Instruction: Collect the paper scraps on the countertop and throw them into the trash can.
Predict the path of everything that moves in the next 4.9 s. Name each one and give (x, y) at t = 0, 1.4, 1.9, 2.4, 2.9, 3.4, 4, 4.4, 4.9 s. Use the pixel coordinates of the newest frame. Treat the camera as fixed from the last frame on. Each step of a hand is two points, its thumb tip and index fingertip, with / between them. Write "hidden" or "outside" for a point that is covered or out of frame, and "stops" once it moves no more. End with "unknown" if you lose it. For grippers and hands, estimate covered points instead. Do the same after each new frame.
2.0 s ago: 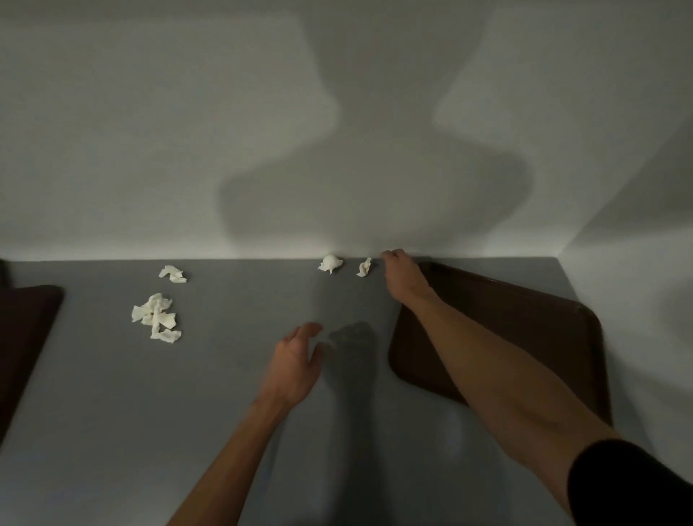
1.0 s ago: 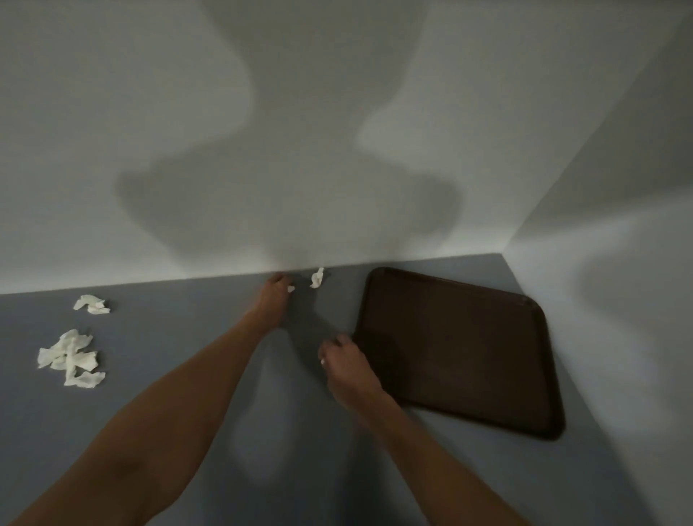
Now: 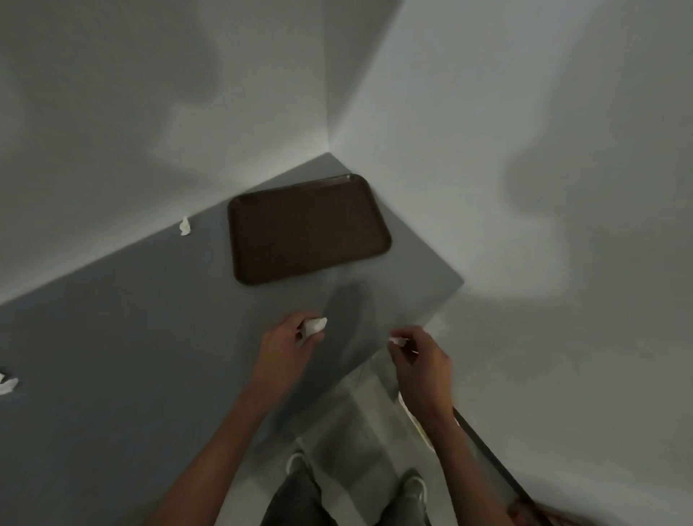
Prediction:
crumpled white paper wad: (314, 325) (429, 404) hidden hidden hidden hidden hidden hidden hidden
small twisted white paper scrap: (185, 227) (185, 227) (185, 227) (185, 227) (185, 227) (185, 227) (182, 228) (193, 284) (135, 322)
left hand: (320, 334)/(319, 321) (432, 411)/(426, 392) (431, 403)/(425, 379) (349, 406)/(343, 384) (214, 382)/(206, 363) (166, 350)/(141, 329) (158, 347)/(131, 330) (156, 348)/(134, 330) (11, 371)/(7, 357)
right hand: (393, 345)/(392, 339) (448, 430)/(448, 415) (460, 417)/(460, 396) (407, 398)/(397, 377) (273, 373)/(269, 355) (204, 296)/(200, 280) (185, 242)/(188, 239) (189, 282)/(190, 283) (125, 329)/(121, 323)

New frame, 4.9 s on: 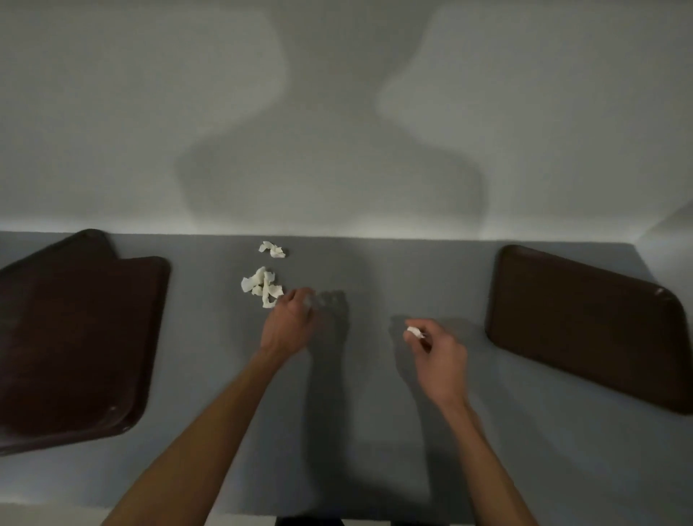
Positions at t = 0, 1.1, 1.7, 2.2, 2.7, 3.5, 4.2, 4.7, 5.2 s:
small twisted white paper scrap: (415, 332) (442, 410) outside outside outside hidden hidden hidden hidden
curled white paper scrap: (272, 249) (315, 259) (547, 462) outside outside hidden hidden hidden hidden
left hand: (313, 310)/(311, 295) (309, 265)/(315, 261) (556, 468)/(554, 450) outside outside outside outside outside/(188, 518) (200, 425)/(203, 408)
right hand: (409, 335)/(408, 328) (428, 413)/(434, 404) outside outside outside outside outside outside (280, 384)/(278, 367)

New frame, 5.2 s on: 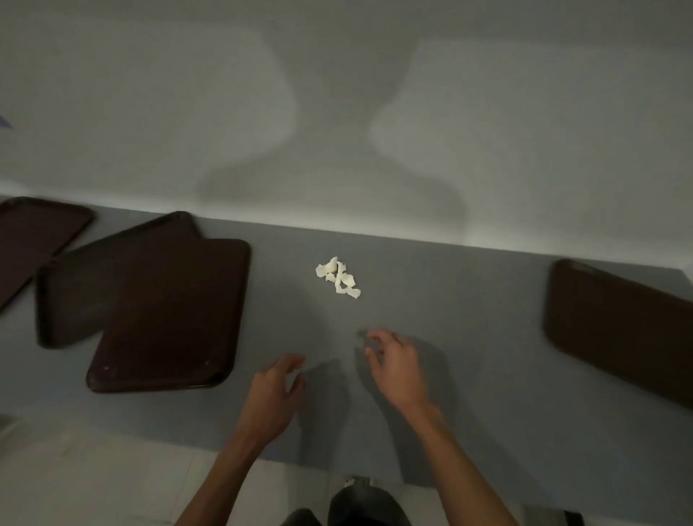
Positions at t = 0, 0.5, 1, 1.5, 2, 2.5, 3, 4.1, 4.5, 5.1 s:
long white paper strip: (343, 287) (345, 285) (344, 299) (327, 310) (304, 310) (305, 329) (465, 459) outside outside hidden
small flat white paper scrap: (348, 280) (348, 280) (350, 284) (346, 290) (346, 290) (349, 326) (505, 505) outside outside hidden
left hand: (301, 377)/(304, 364) (313, 336)/(317, 328) (337, 291)/(352, 293) (323, 305)/(334, 297) (298, 309)/(299, 305) (306, 330)/(292, 330) (477, 470)/(453, 467) outside outside outside
right hand: (368, 352)/(367, 337) (352, 310)/(345, 300) (348, 294)/(349, 285) (325, 302)/(331, 306) (310, 312)/(310, 305) (361, 335)/(359, 321) (500, 512)/(498, 496) outside outside outside

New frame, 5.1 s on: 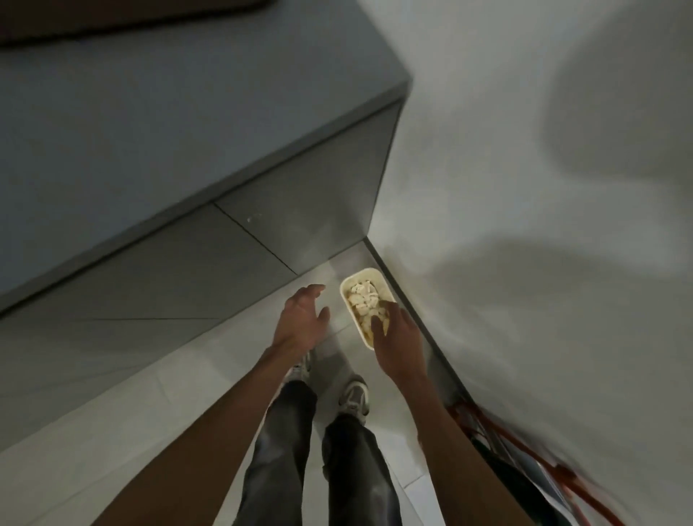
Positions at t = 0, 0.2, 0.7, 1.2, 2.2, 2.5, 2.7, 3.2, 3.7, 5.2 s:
tiny white paper scrap: outside outside outside outside outside outside outside outside outside (401, 320)
wide crumpled white paper scrap: outside outside outside outside outside outside outside outside outside (337, 285)
left hand: (326, 308)/(322, 287) (265, 323)/(258, 294) outside outside outside outside outside outside outside (336, 283)/(338, 282)
right hand: (376, 316)/(382, 304) (329, 325)/(339, 304) outside outside outside outside outside outside outside (396, 322)/(399, 316)

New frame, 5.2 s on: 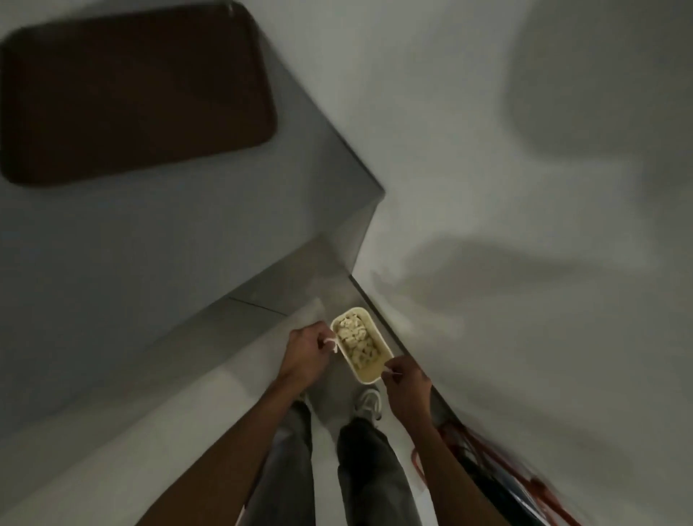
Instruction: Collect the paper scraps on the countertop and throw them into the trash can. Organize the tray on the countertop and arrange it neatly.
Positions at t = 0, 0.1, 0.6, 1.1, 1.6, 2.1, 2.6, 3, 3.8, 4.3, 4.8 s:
tiny white paper scrap: (389, 370) (390, 366) (369, 353) hidden hidden hidden hidden hidden hidden hidden hidden
wide crumpled white paper scrap: (331, 343) (337, 345) (356, 339) hidden hidden hidden hidden hidden hidden hidden hidden
brown plastic tray: (136, 94) (136, 94) (136, 94) (136, 94) (136, 94) (136, 94) (136, 94) (148, 94) (11, 184) outside outside
left hand: (331, 346)/(333, 346) (338, 344)/(341, 345) (362, 348)/(357, 337) (331, 354)/(322, 334) (221, 427)/(215, 402) outside outside outside outside outside outside
right hand: (384, 374)/(387, 370) (386, 372)/(385, 368) (374, 367)/(370, 352) (368, 352)/(369, 344) (323, 390)/(321, 378) (170, 385)/(160, 380) (190, 200)/(190, 189) (245, 100)/(268, 97) (142, 175)/(143, 158) outside outside

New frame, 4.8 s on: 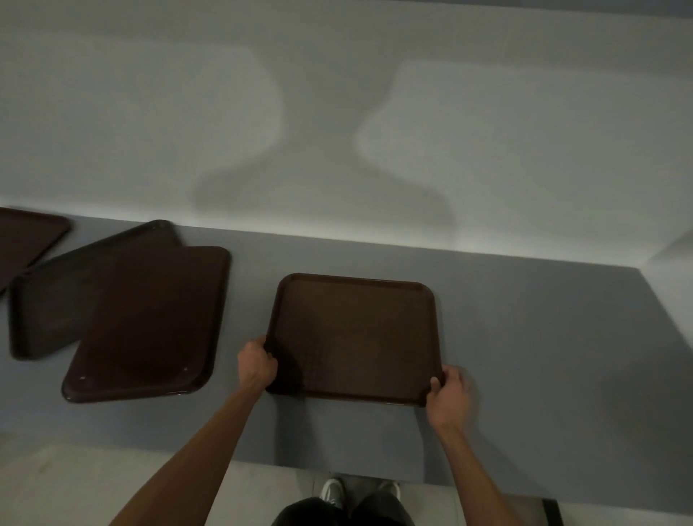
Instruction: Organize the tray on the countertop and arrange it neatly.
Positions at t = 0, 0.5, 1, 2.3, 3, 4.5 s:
brown plastic tray: (353, 338) (357, 335) (359, 335) (317, 328) stops
dark reddish-brown plastic tray: (152, 322) (152, 322) (152, 322) (191, 327) (191, 296) (358, 306)
left hand: (263, 357)/(270, 340) (270, 349)/(273, 335) (270, 357)/(275, 335) (83, 332)/(74, 336) (83, 280)/(85, 266) (234, 287)/(242, 289)
right hand: (437, 384)/(442, 376) (436, 381)/(442, 368) (433, 376)/(435, 358) (180, 341)/(215, 333) (195, 330)/(203, 325) (439, 322)/(447, 324)

